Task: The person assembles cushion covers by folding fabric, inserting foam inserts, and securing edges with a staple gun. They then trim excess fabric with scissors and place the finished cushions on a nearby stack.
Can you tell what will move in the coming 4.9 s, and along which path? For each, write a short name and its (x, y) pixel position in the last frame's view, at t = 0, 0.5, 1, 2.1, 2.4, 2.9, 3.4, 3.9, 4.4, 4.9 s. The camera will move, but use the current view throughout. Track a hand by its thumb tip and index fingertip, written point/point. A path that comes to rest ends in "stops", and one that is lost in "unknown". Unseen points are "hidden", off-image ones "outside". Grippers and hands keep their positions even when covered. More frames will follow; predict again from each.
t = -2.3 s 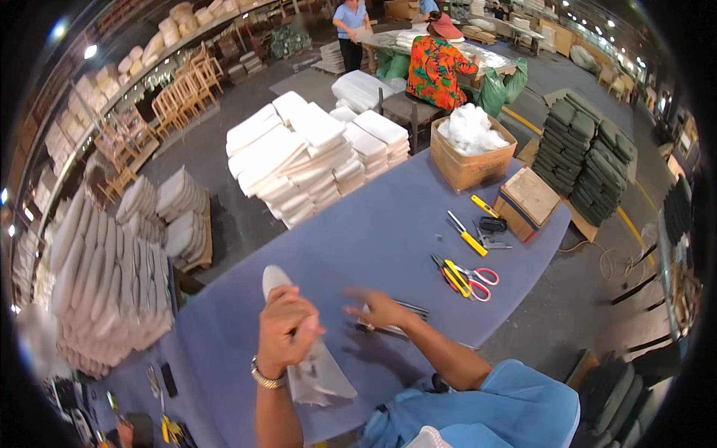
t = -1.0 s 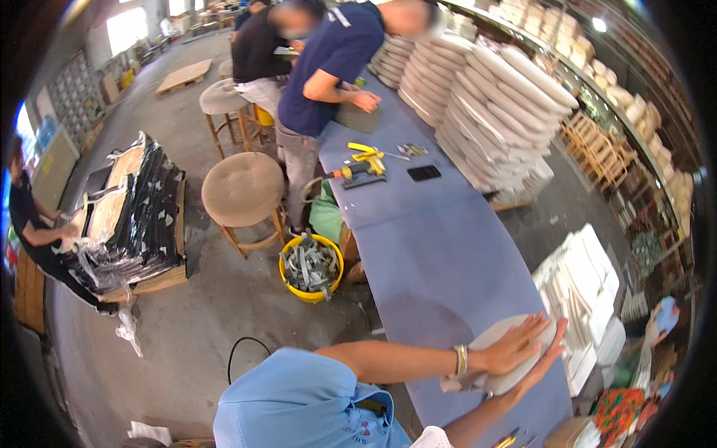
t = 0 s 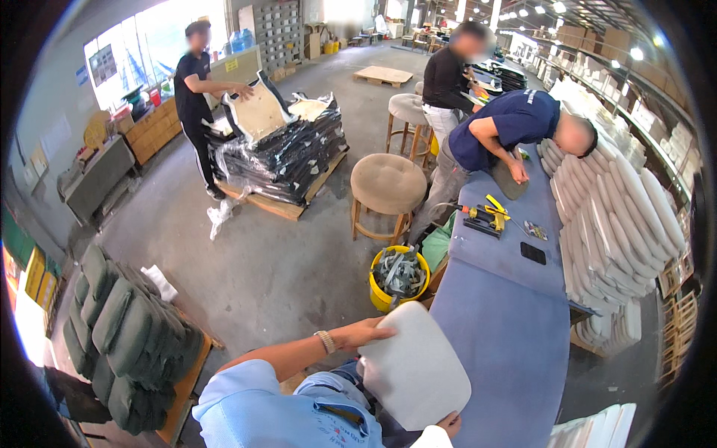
light grey fabric-covered cushion: (414, 365) (413, 366) (413, 374) (416, 373) (416, 370) (407, 368) (474, 325) (466, 380) (469, 382) (483, 390)
left hand: (398, 330)/(399, 324) (382, 327)/(363, 326) (371, 331)/(358, 338) (321, 321)/(317, 322) (348, 352)/(346, 351) (371, 306)/(370, 308) (441, 334)/(446, 343) (348, 332)/(350, 336) (433, 343)/(428, 346) (463, 343)/(453, 348)
right hand: (456, 412)/(457, 415) (463, 413)/(454, 412) (468, 413)/(455, 407) (451, 380)/(443, 383) (459, 415)/(452, 416) (440, 427)/(440, 423) (497, 441)/(538, 413) outside outside (457, 377)/(460, 384)

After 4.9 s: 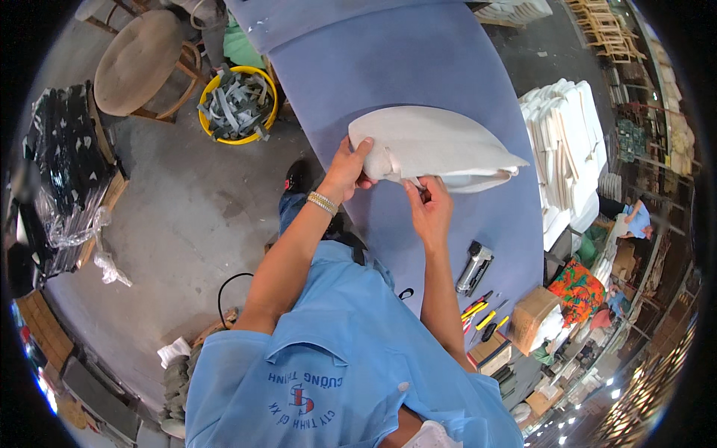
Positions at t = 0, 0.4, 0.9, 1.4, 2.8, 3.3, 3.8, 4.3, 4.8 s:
light grey fabric-covered cushion: (435, 148) (444, 176) (433, 196) (440, 201) (406, 132) (432, 146) (442, 174) (450, 183) (443, 195)
red and white handled scissors: (467, 321) (467, 321) (467, 321) (467, 321) (459, 312) (448, 324) (495, 309) (462, 231) (457, 220)
left hand: (373, 137)/(365, 141) (367, 170)/(374, 187) (342, 187)/(353, 187) (376, 212)/(352, 179) (307, 135)/(313, 107) (352, 130)/(332, 113) (366, 169)/(378, 148) (368, 184)/(399, 187) (372, 203)/(392, 184)
right hand: (405, 185)/(416, 188) (423, 220)/(430, 216) (396, 240)/(400, 235) (397, 247)/(398, 235) (450, 312)/(456, 313) (443, 317)/(448, 323) (468, 300)/(487, 286) (446, 243)/(462, 217) (447, 238)/(454, 208)

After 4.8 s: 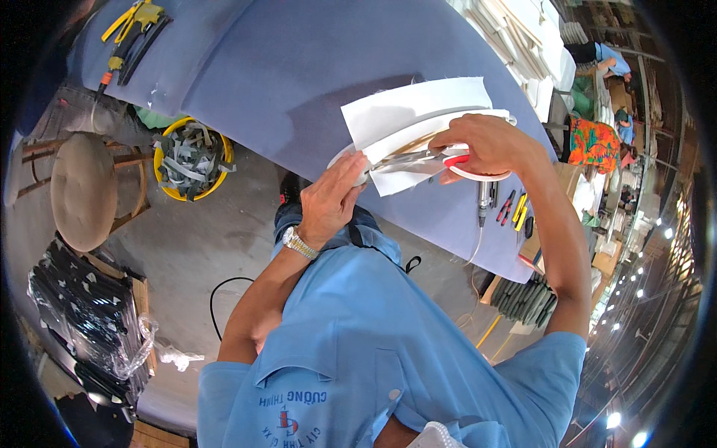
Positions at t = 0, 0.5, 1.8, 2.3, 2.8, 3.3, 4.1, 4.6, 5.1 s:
light grey fabric-covered cushion: (420, 132) (420, 147) (416, 151) (421, 161) (420, 168) (418, 169) (418, 159) (433, 159) (421, 150)
red and white handled scissors: (446, 161) (453, 162) (437, 177) (436, 195) (447, 204) (439, 199) (443, 195) (528, 151) (506, 156)
left hand: (358, 184)/(366, 160) (364, 195)/(361, 168) (364, 195)/(359, 170) (364, 209)/(361, 183) (367, 214)/(362, 188) (369, 213)/(363, 187) (392, 198)/(374, 200) (365, 197)/(356, 204) (349, 201)/(339, 210)
right hand: (445, 183)/(437, 147) (456, 180)/(441, 151) (431, 188)/(419, 157) (434, 212)/(430, 182) (451, 223)/(452, 195) (435, 211)/(445, 191) (439, 198)/(446, 186) (514, 137)/(512, 132) (487, 137)/(482, 136)

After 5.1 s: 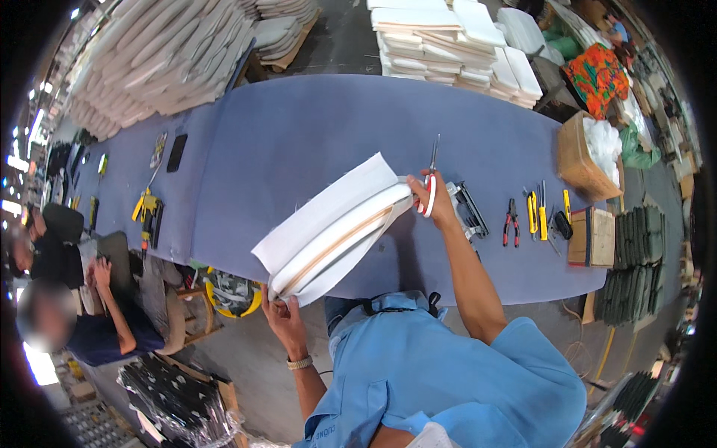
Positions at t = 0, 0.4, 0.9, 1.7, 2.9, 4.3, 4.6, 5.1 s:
light grey fabric-covered cushion: (336, 233) (339, 230) (336, 223) (338, 201) (379, 269) (370, 274) (362, 285) (337, 297)
red and white handled scissors: (431, 181) (418, 204) (412, 197) (422, 205) (494, 211) stops
left hand: (291, 297)/(286, 306) (292, 307)/(285, 310) (357, 251)/(342, 217) (322, 223)/(318, 202) (368, 290)/(355, 249) (392, 263)/(383, 229) (277, 299)/(264, 285) (253, 338)/(267, 318)
right hand: (406, 177)/(419, 173) (394, 217)/(412, 190) (388, 204)/(401, 187) (409, 205)/(413, 194) (400, 248)/(417, 233) (412, 251)/(416, 251) (431, 236)/(438, 211) (436, 229)/(422, 227)

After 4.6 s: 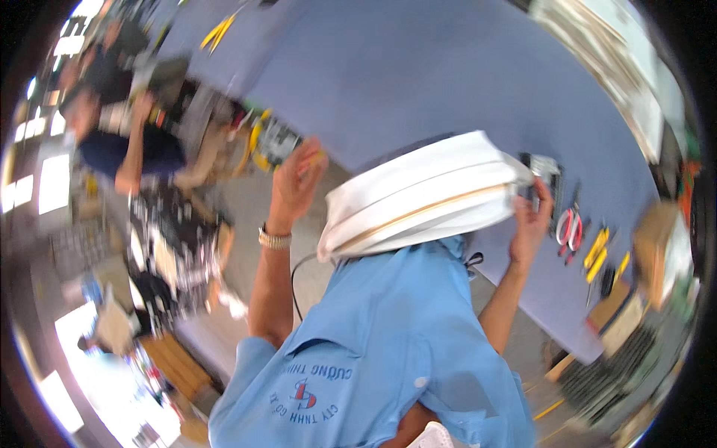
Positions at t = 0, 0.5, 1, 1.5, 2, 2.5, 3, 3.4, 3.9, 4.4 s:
light grey fabric-covered cushion: (420, 199) (391, 197) (468, 129) (484, 123) (457, 180) (468, 177) (464, 178) (467, 184) stops
red and white handled scissors: (571, 222) (571, 222) (571, 222) (571, 222) (571, 222) (566, 214) (518, 205) (504, 196) (512, 203) (535, 207)
left hand: (326, 167)/(319, 146) (279, 196)/(305, 181) (427, 6)/(462, 8) (485, 135)/(496, 83) (470, 131)/(473, 117) (495, 118)/(495, 112) (496, 115)/(497, 111) (496, 122)/(496, 118) (496, 122)/(498, 117) (506, 134)/(512, 124)
right hand: (515, 198)/(534, 179) (522, 194)/(509, 183) (513, 131)/(534, 106) (496, 141)/(479, 129) (488, 193)/(485, 197) (558, 224)/(573, 220) (515, 197)/(490, 200) (493, 188)/(482, 204) (517, 190)/(487, 193) (546, 201)/(510, 189)

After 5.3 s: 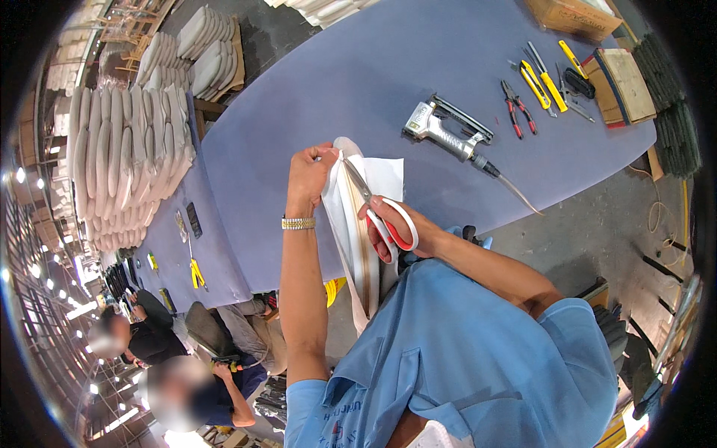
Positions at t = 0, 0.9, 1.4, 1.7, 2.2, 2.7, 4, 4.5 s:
left hand: (337, 150)/(337, 155) (336, 158)/(335, 154) (331, 157)/(327, 156) (332, 159)/(330, 158) (333, 162)/(330, 158) (340, 160)/(336, 155) (343, 167)/(340, 169) (345, 169)/(342, 170)

